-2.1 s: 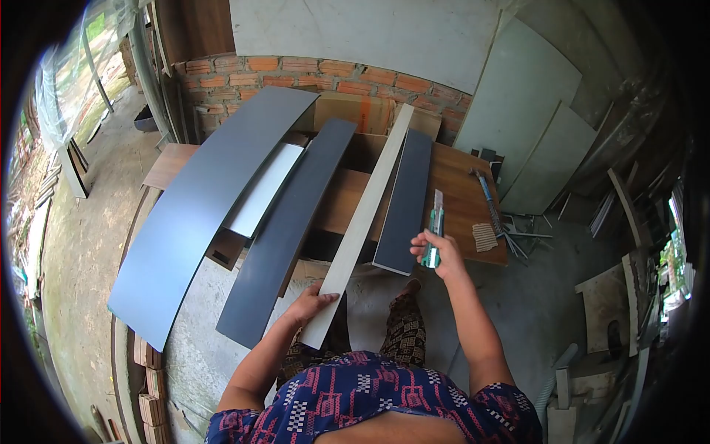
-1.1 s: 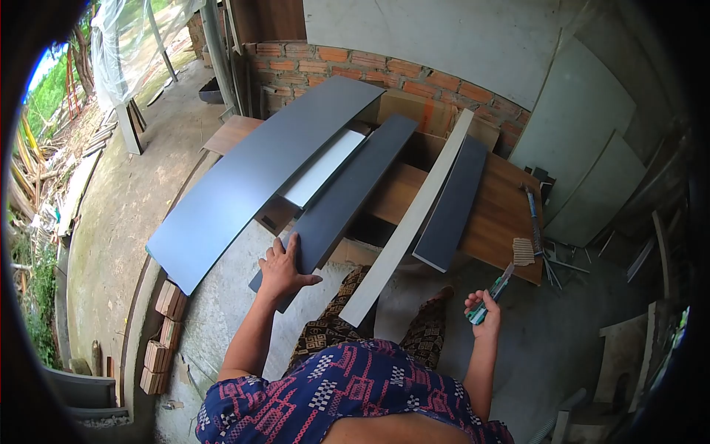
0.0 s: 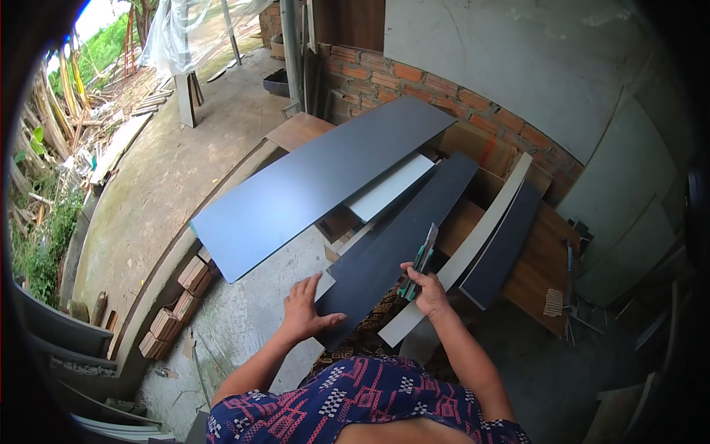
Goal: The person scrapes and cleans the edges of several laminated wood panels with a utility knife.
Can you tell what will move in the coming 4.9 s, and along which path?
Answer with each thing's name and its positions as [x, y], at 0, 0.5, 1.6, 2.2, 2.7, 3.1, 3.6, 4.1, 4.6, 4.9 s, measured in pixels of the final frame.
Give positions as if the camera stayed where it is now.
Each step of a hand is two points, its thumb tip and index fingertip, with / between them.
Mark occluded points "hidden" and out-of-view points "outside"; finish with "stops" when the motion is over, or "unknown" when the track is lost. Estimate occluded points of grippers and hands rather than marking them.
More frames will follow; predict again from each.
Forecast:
green utility knife: [420, 261] [419, 248] [501, 289] [516, 294] [532, 279] [441, 296] [484, 288] [534, 276] [552, 269] [569, 262]
long plain dark gray panel: [397, 242] [396, 256] [468, 269] [474, 277] [470, 267] [474, 250] [475, 250] [482, 254] stops
left hand: [343, 319]/[318, 275] [318, 318]/[322, 309] [341, 290]/[351, 284] [367, 324]/[373, 249] [394, 291]/[402, 268] [395, 273]/[395, 256] [398, 272]/[399, 259] [397, 275]/[394, 265] [389, 269]/[382, 255] [392, 270]/[384, 256]
right hand: [411, 269]/[405, 265] [410, 253]/[405, 251] [491, 289]/[488, 284] [508, 290]/[503, 290] [525, 280]/[519, 274] [435, 329]/[457, 289] [470, 316]/[496, 287] [525, 298]/[543, 276] [545, 284]/[559, 268] [564, 272]/[572, 265]

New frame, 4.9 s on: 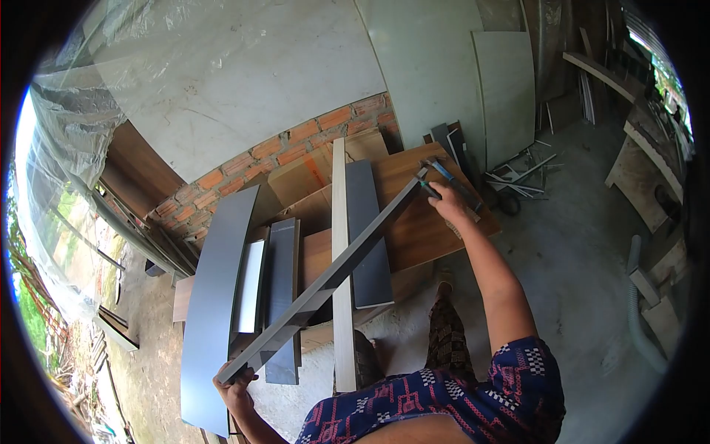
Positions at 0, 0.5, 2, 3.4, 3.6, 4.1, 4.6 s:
green utility knife: [427, 188] [420, 198] [378, 265] [378, 278] [309, 325] [256, 379] [394, 266]
long plain dark gray panel: [336, 274] [334, 275] [314, 315] [300, 322] [284, 336] [293, 335] [306, 324]
left hand: [248, 371]/[242, 365] [249, 372]/[244, 367] [266, 387]/[238, 359] [236, 378]/[231, 355] [236, 382]/[230, 361] [242, 385]/[237, 366] [243, 386]/[237, 367]
right hand: [430, 200]/[434, 184] [425, 211]/[427, 193] [376, 277]/[364, 268] [380, 295]/[376, 274] [327, 348]/[310, 314] [287, 396]/[252, 379] [403, 282]/[395, 255]

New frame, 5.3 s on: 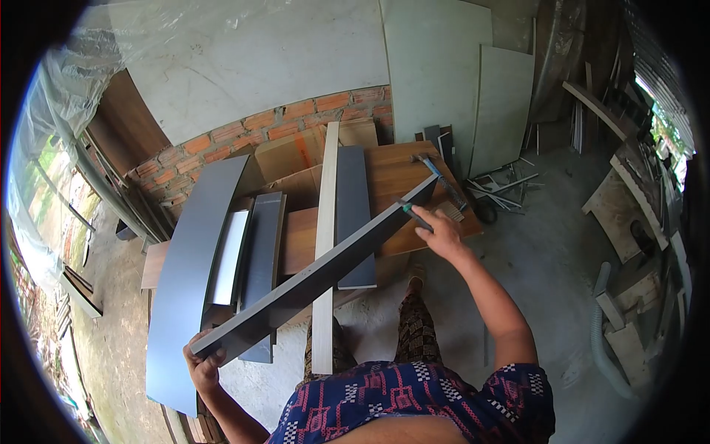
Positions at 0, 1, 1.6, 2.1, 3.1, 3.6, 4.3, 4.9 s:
green utility knife: [414, 214] [443, 211] [352, 276] [319, 234] [319, 237] [340, 301] [359, 310] [366, 319]
long plain dark gray panel: [330, 270] [320, 279] [316, 293] [306, 261] [299, 257] [294, 256] [301, 240] [301, 240]
left hand: [220, 353]/[215, 339] [225, 357]/[220, 340] [237, 362]/[238, 352] [275, 370]/[274, 353] [287, 338]/[295, 333] [288, 331]/[296, 326] [263, 357]/[267, 351] [252, 347]/[258, 341]
right hand: [420, 231]/[415, 207] [432, 224]/[434, 224] [350, 284]/[341, 288] [314, 242]/[312, 249] [313, 242]/[316, 249] [339, 311]/[339, 314] [358, 320]/[356, 324] [364, 329]/[361, 333]

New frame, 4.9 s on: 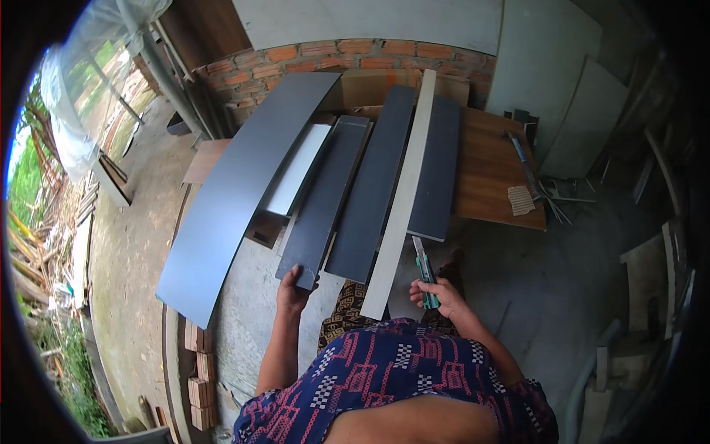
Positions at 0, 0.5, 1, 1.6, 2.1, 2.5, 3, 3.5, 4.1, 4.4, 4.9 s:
green utility knife: [425, 272] [412, 258] [453, 230] [472, 224] [418, 267] [493, 217] [489, 217] [528, 194] [506, 203] [501, 208] [483, 216]
dark panel with blue markings: [325, 199] [335, 197] [416, 224] [435, 208] [442, 209] [439, 213] [444, 212] [448, 211] [429, 217] [415, 210] [429, 216]
left hand: [296, 268]/[302, 263] [299, 283]/[314, 280] [372, 285]/[371, 256] [392, 253]/[389, 224] [384, 263]/[386, 231] [384, 263]/[383, 234] [380, 264]/[383, 234] [378, 268]/[385, 241] [380, 247]/[393, 210] [367, 246]/[334, 180] [343, 259]/[354, 190]
right hand: [420, 282]/[414, 285] [409, 274]/[399, 272] [445, 243]/[433, 239] [468, 256]/[479, 220] [431, 303]/[434, 266] [493, 239]/[501, 213] [494, 241]/[500, 217] [526, 196]/[529, 191] [501, 215]/[501, 208] [493, 218]/[493, 212] [477, 233]/[486, 213]

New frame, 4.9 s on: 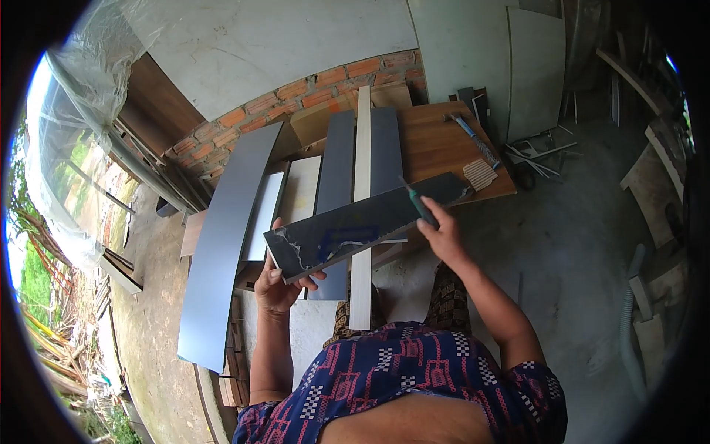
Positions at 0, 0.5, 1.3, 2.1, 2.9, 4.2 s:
green utility knife: [419, 204] [373, 240] [424, 221] [327, 255] [455, 186] [386, 202]
dark panel with blue markings: [366, 222] [372, 219] [362, 218] [368, 227] [374, 228] [360, 235]
left hand: [279, 276]/[284, 222] [286, 260]/[285, 227] [276, 273]/[262, 223] [288, 280]/[286, 261] [290, 292]/[287, 267] [298, 323]/[306, 309]
right hand: [419, 222]/[422, 200] [392, 267]/[381, 240] [423, 239]/[424, 212] [358, 281]/[335, 251] [459, 199]/[456, 176] [382, 211]/[378, 212]

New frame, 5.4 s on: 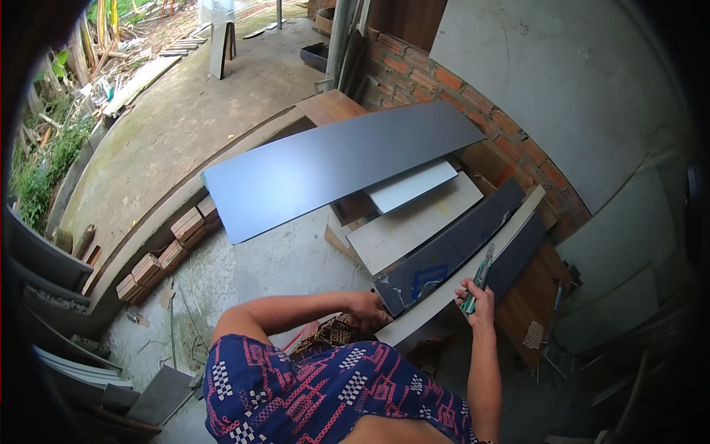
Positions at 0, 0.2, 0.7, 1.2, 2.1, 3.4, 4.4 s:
green utility knife: [479, 280] [483, 296] [493, 325] [500, 351] [440, 353] [438, 353] [498, 360]
wide cream wood panel: [416, 222] [416, 222] [416, 222] [416, 222] [418, 219] [440, 233] [496, 295]
left hand: [390, 321]/[377, 323] [401, 340]/[405, 320] [510, 414]/[518, 402] [473, 364]/[491, 352] [365, 249]/[365, 256] [372, 278]/[373, 278] [465, 283]/[474, 285]
right hand: [471, 281]/[468, 279] [475, 301]/[472, 297] [499, 342]/[497, 337] [489, 355]/[486, 350] [429, 362]/[427, 357] [427, 359]/[423, 357] [487, 369]/[508, 357]

